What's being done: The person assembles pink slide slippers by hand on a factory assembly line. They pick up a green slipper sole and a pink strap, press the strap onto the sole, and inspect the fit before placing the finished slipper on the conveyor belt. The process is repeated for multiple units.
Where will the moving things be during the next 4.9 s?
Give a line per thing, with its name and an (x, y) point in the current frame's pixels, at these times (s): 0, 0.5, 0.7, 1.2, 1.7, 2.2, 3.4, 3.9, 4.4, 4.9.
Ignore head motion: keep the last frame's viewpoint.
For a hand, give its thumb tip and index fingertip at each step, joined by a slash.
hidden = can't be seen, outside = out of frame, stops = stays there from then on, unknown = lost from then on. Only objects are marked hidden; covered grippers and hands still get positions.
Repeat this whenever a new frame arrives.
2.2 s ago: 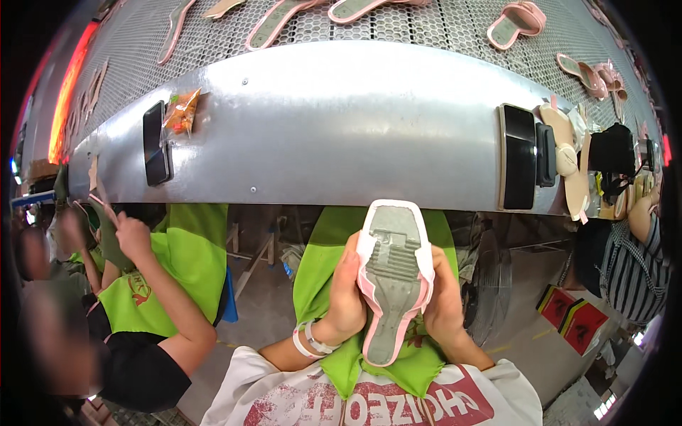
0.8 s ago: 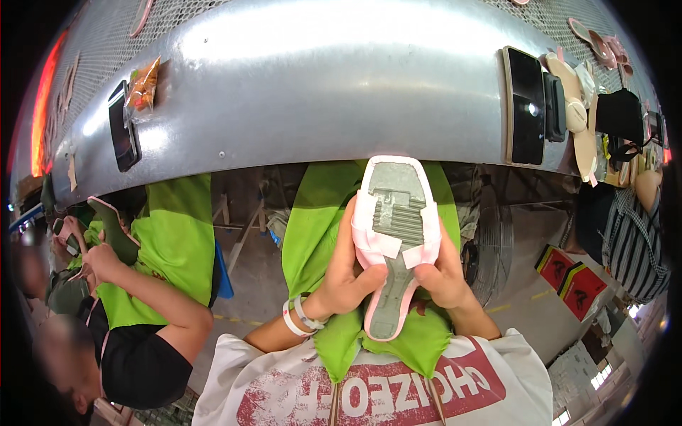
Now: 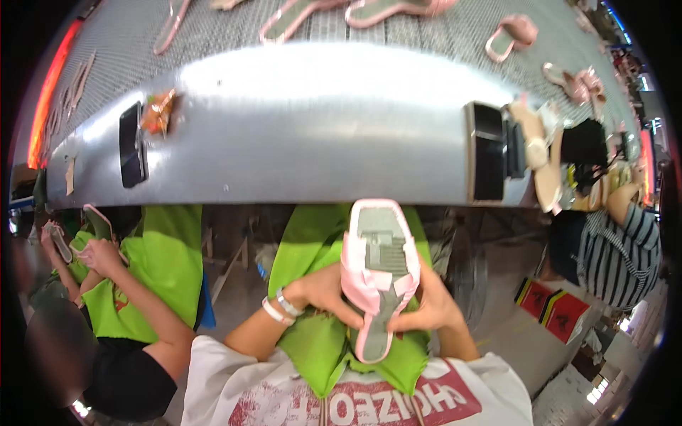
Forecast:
green shoe last: (357, 325) (380, 271) (335, 176) (277, 122) (277, 122) (277, 122) (322, 268) (311, 272) (295, 261) (303, 289)
pink slide slipper: (378, 277) (532, 121) (516, 23) (495, 14) stops
pink-edged green slipper sole: (173, 27) (173, 27) (173, 27) (173, 27) outside outside (328, 199) (313, 202) (300, 197) (305, 207)
pink strap with buckle: (226, 3) (226, 3) (226, 3) outside outside outside (245, 211) (272, 207) (281, 276) (305, 258)
left hand: (364, 326)/(391, 277) (369, 316)/(348, 269) (326, 230)/(288, 185) outside (203, 14)/(187, 11) (283, 49)/(294, 31) (288, 261)/(278, 239) (287, 258)/(276, 238) (256, 274)/(248, 267) (267, 235)/(274, 238)
right hand: (392, 330)/(398, 241) (587, 114)/(549, 82) (572, 68)/(543, 50) (400, 139)/(388, 152) (352, 157)/(385, 134) (402, 166)/(377, 109) (326, 268)/(307, 245) (323, 267)/(344, 227) (350, 273)/(349, 264) (344, 234)/(336, 232)

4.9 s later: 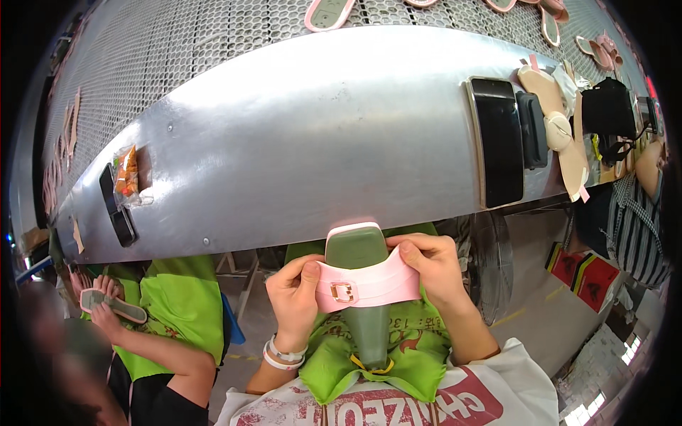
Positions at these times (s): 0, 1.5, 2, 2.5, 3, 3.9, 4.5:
green shoe last: (364, 309) (381, 357) (375, 366) (381, 364) (388, 357) (350, 350) (368, 319)
pink-edged green slipper sole: (354, 228) (397, 289) (382, 314) (386, 299) (415, 292) (300, 290) (313, 331)
pink strap with buckle: (365, 283) (382, 321) (369, 335) (378, 323) (400, 312) (338, 311) (310, 350)
left hand: (314, 260)/(321, 259) (362, 294)/(355, 294) (379, 313)/(363, 316) (383, 332)/(378, 300) (375, 322)/(372, 323) (349, 353)/(357, 281) (315, 318)/(342, 294)
right hand: (398, 245)/(387, 242) (422, 300)/(413, 263) (401, 318)/(411, 285) (426, 313)/(385, 256) (451, 302)/(428, 281) (364, 300)/(362, 262) (344, 350)/(329, 305)

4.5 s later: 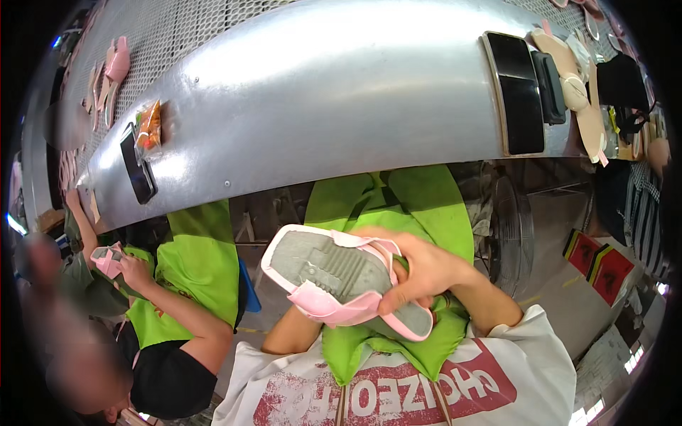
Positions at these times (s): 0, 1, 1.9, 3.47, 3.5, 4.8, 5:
green shoe last: (399, 272) hidden hidden (351, 298) (328, 299) (167, 67) (167, 67)
pink-edged green slipper sole: (343, 277) (398, 249) (410, 253) (470, 69) (464, 30) outside outside
pink strap with buckle: (336, 305) (399, 249) (410, 246) (495, 12) outside outside outside
pink-edged green slipper sole: hidden hidden hidden hidden hidden (97, 64) (78, 42)
left hand: (343, 270)/(371, 249) (363, 243)/(378, 203) (396, 266)/(378, 206) (380, 303)/(343, 257) (368, 302)/(327, 258) (120, 62)/(110, 65) (103, 36)/(100, 33)
right hand: (375, 300)/(359, 253) (428, 242)/(406, 208) (426, 273)/(424, 213) (564, 20)/outside unknown

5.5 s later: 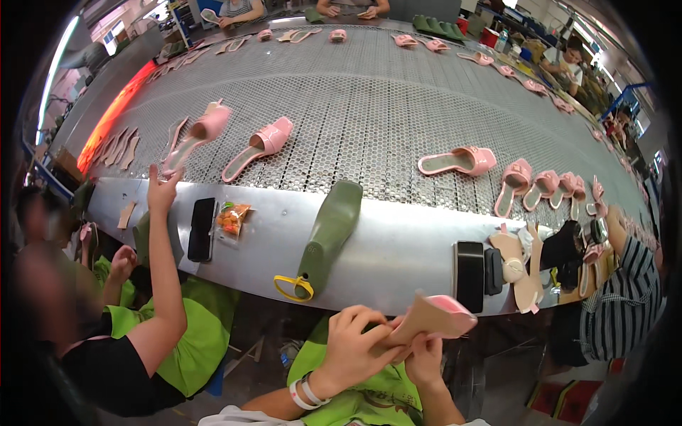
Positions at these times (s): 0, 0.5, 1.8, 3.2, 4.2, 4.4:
green shoe last: (330, 234) (330, 234) (330, 234) (348, 373) (327, 376) (315, 377)
pink-edged green slipper sole: (432, 319) (398, 295) (352, 307) (319, 345) (368, 340) (356, 345)
pink strap with buckle: (421, 319) (341, 235) (350, 331) (342, 367) (324, 340) (310, 345)
left hand: (395, 344)/(387, 332) (312, 266)/(297, 251) (339, 379)/(332, 339) (296, 335)/(301, 344) (345, 350)/(340, 350) (335, 356)/(331, 356)
right hand: (417, 335)/(410, 314) (405, 301)/(388, 284) (391, 338)/(379, 333) (346, 353)/(345, 353) (375, 349)/(380, 341) (368, 349)/(375, 346)

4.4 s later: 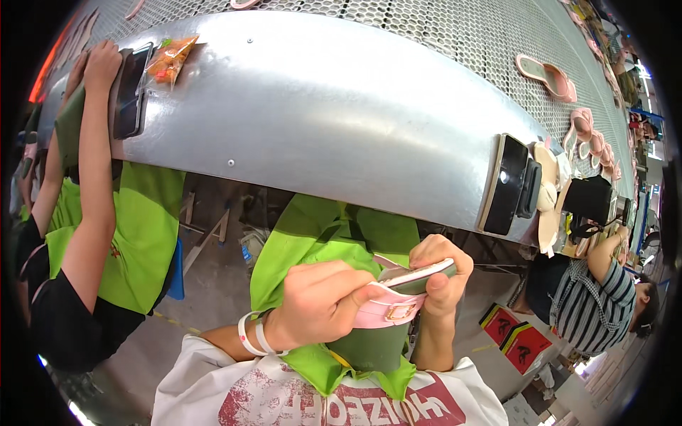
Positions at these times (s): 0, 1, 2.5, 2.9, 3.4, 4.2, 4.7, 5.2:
green shoe last: (373, 343) (373, 331) (367, 329) hidden hidden hidden hidden hidden
pink-edged green slipper sole: (413, 274) (427, 261) (317, 267) (352, 283) (372, 285) stops
pink strap with buckle: (384, 308) (383, 291) (316, 291) (337, 295) (368, 285) (368, 277) (368, 274) (373, 280)
left hand: (379, 287)/(371, 285) (352, 306)/(356, 278) (306, 331)/(329, 269) (304, 300)/(325, 247) (338, 262)/(356, 236) (351, 284)/(348, 237) (355, 297)/(344, 236) (361, 318)/(353, 236)
right hand: (431, 281)/(421, 266) (424, 283)/(405, 255) (348, 298)/(351, 284) (356, 324)/(363, 274) (404, 281)/(384, 243) (383, 300)/(391, 246) (381, 310)/(393, 247) (380, 321)/(398, 254)

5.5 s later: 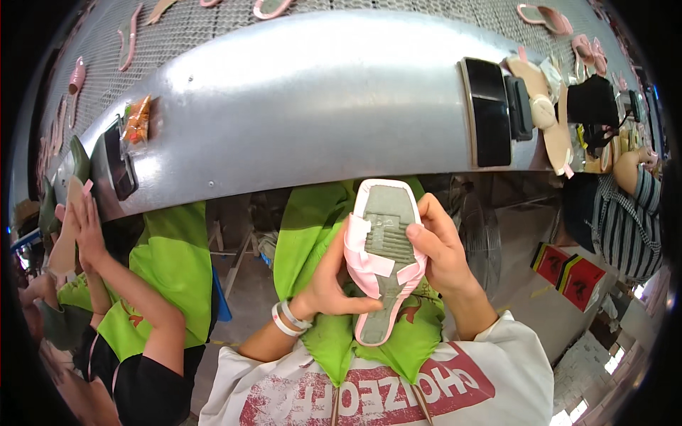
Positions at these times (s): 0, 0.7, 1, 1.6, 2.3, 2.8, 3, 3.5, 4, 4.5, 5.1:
green shoe last: hidden (354, 269) (271, 125) (227, 88) (227, 88) (227, 74) (333, 124) (321, 258) (322, 256) (312, 253) (323, 275)
pink-edged green slipper sole: (384, 259) (491, 78) outside outside stops
pink strap with buckle: (382, 258) (522, 22) outside outside stops
pink-edged green slipper sole: (130, 37) (130, 37) (130, 37) (130, 37) outside (374, 128) (376, 123) (319, 186) (318, 183) (308, 180) (311, 189)
pink strap with buckle: (162, 9) (162, 9) (162, 9) outside hidden (180, 104) (269, 203) (228, 228) (245, 215) (308, 276) (317, 250)
left hand: (374, 310)/(370, 228) (355, 315)/(326, 264) (289, 190)/(241, 163) outside outside (212, 155)/(188, 141) (292, 246)/(259, 214) (291, 245)/(279, 234) (291, 244)/(276, 232) (269, 278)/(261, 266) (277, 224)/(286, 227)
right hand: (406, 234)/(409, 224) (576, 60)/(512, 12) outside outside/(360, 3) outside (382, 145)/(349, 115) (356, 162)/(325, 134) (333, 267)/(303, 261) (336, 262)/(326, 235) (386, 262)/(389, 256) (360, 211)/(351, 210)

